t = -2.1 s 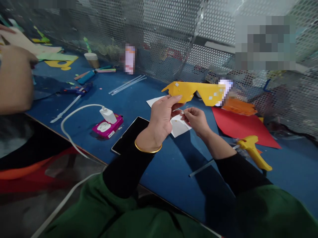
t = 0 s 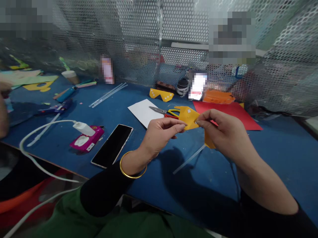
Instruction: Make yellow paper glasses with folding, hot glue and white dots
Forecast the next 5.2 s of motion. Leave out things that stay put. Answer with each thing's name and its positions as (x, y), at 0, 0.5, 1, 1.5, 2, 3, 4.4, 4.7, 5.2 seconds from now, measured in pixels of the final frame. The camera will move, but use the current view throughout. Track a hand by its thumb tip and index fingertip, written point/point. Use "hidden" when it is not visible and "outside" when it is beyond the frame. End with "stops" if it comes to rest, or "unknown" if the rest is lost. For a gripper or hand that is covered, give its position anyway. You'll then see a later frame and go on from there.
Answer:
yellow paper glasses with white dots: (200, 122) (195, 122) (194, 124) (194, 121) (199, 125) (195, 127) (190, 124) (190, 123) (195, 127)
right hand: (199, 122)/(200, 125) (193, 123)/(193, 127) (190, 125)/(190, 128) (190, 123)/(191, 125) (198, 120)/(200, 124) (194, 125)/(196, 129) (189, 122)/(191, 126) (189, 123)/(192, 125) (193, 121)/(193, 119)

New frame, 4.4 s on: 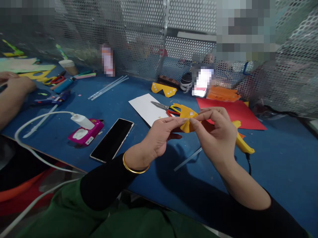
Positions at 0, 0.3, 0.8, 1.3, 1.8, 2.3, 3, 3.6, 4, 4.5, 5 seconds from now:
yellow paper glasses with white dots: (195, 120) (196, 119) (200, 123) (199, 123) (197, 121) (198, 122) (198, 125) (196, 122) (198, 126) (197, 123) (199, 127)
right hand: (194, 119)/(196, 122) (194, 119)/(197, 121) (198, 117)/(198, 115) (197, 118)/(197, 116) (190, 122)/(194, 115) (190, 122)/(193, 117) (196, 135)/(193, 116) (187, 138)/(187, 120) (193, 136)/(193, 119) (191, 138)/(188, 123) (205, 134)/(198, 121)

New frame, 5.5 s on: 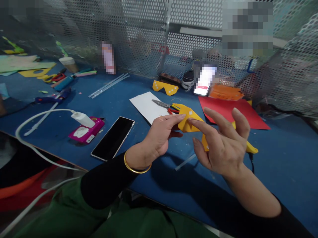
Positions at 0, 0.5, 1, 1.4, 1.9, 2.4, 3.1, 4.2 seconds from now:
yellow paper glasses with white dots: (200, 122) (199, 122) (198, 121) (199, 121) (200, 121) (201, 125) (210, 125) (202, 112)
yellow hot glue gun: (248, 145) (248, 145) (248, 145) (248, 145) (248, 145) (248, 145) hidden (235, 128)
small white paper square: (190, 120) (189, 120) (189, 119) (189, 118) (189, 119) (189, 119) (193, 118) (183, 107)
left hand: (186, 113)/(188, 117) (186, 113)/(187, 118) (186, 113)/(187, 118) (185, 114)/(187, 118) (187, 113)/(187, 119) (185, 114)/(187, 118) (192, 125)/(192, 125) (183, 113)/(183, 114)
right hand: (195, 137)/(191, 121) (197, 137)/(194, 121) (195, 137)/(191, 120) (196, 139)/(192, 123) (194, 139)/(190, 124) (200, 135)/(197, 120) (213, 120)/(209, 116) (230, 133)/(244, 137)

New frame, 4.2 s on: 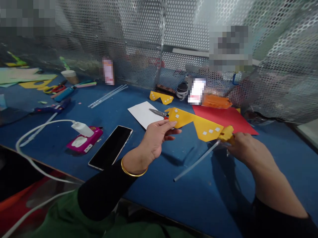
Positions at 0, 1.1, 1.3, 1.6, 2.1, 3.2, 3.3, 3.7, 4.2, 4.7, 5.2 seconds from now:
yellow hot glue gun: (227, 134) (216, 147) (213, 147) stops
left hand: (178, 122)/(178, 123) (182, 124)/(181, 125) stops
right hand: (222, 140)/(235, 143) (202, 150)/(199, 146) (200, 151)/(199, 149) (198, 151)/(199, 149) (198, 150)/(200, 150) (198, 149)/(201, 151) (201, 147)/(203, 150) (198, 149)/(201, 149) (199, 149)/(200, 146) (201, 147)/(200, 142) (198, 148)/(199, 143)

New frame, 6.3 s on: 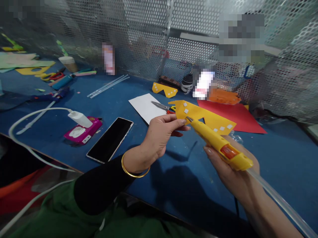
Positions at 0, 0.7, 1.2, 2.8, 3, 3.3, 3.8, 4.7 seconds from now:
yellow paper glasses with white dots: (203, 116) (203, 116) (203, 116) (200, 111) (193, 100) (185, 94) (172, 86) (167, 79)
yellow hot glue gun: (221, 144) (221, 145) (221, 145) (281, 123) (256, 127) (233, 131) (233, 126) (217, 130)
small white paper square: (186, 110) (186, 111) (186, 110) (182, 106) (173, 98) (166, 92) (153, 86) (148, 82)
left hand: (188, 120)/(188, 119) (189, 120)/(188, 119) (189, 119)/(188, 119) (185, 115)/(183, 115) (177, 107)/(175, 107) (170, 100)/(167, 100) (157, 94)/(155, 93) (153, 90)/(151, 90)
right hand: (204, 146)/(205, 141) (205, 147)/(205, 141) (204, 146)/(206, 143) (255, 125)/(247, 129) unknown

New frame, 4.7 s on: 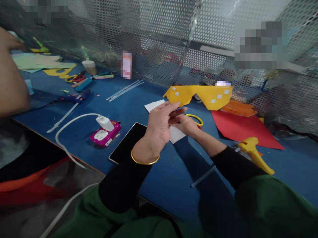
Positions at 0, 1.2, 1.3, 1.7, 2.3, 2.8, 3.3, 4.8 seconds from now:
yellow paper glasses with white dots: (197, 93) (224, 125) (229, 127) (238, 137) (242, 135) (235, 134) (226, 125) (236, 132)
small white paper square: (177, 94) (206, 119) (209, 122) (220, 130) (224, 129) (216, 129) (207, 121) (218, 126)
left hand: (181, 102)/(179, 101) (208, 127)/(206, 126) (210, 131)/(210, 130) (219, 139)/(212, 135) (221, 138)/(213, 138) (216, 137)/(216, 143) (208, 130)/(209, 137) (216, 136)/(216, 145)
right hand: (170, 123)/(173, 123) (243, 132)/(241, 134) (241, 132)/(239, 135) (232, 136)/(233, 141) (241, 136)/(240, 140) (240, 135)/(238, 139) (216, 140)/(212, 140) (231, 136)/(232, 139)

